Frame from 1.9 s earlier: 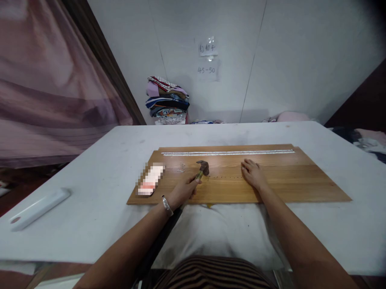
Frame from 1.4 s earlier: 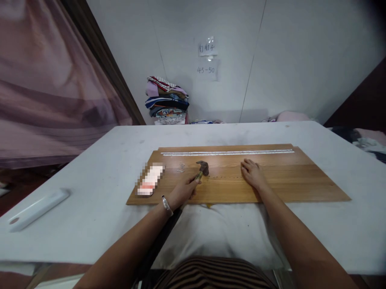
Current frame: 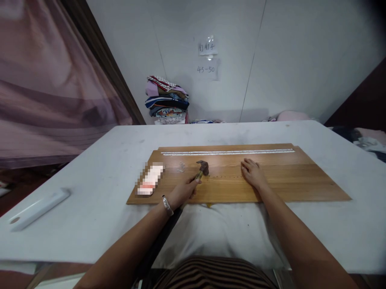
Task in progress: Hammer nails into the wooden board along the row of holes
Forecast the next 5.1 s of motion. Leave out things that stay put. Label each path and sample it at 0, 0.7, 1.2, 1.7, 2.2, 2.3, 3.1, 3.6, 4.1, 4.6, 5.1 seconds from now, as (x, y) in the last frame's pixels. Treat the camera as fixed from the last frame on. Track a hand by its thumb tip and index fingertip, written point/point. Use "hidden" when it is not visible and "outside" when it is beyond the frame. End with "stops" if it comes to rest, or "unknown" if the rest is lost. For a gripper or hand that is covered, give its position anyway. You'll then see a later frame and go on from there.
claw hammer with yellow and black handle: (181, 208) (181, 207) (181, 207) (181, 208) (181, 208) (181, 208) (181, 207) (203, 182) (237, 199) (229, 213) (224, 215)
left hand: (202, 178)/(201, 182) (201, 179)/(202, 183) (201, 179)/(201, 183) (201, 178)/(201, 183) (202, 178)/(201, 183) (202, 179)/(202, 183) (201, 177)/(202, 180) (207, 150)/(206, 150) (208, 167)/(211, 170) (195, 179)/(198, 177) (195, 179)/(199, 174)
right hand: (243, 167)/(240, 163) (243, 167)/(239, 164) (243, 167)/(239, 163) (243, 167)/(239, 164) (243, 167)/(239, 163) (243, 167)/(239, 164) (243, 167)/(239, 164) (215, 170)/(211, 170) (218, 176)/(219, 177) (210, 191)/(220, 199) (206, 193)/(217, 203)

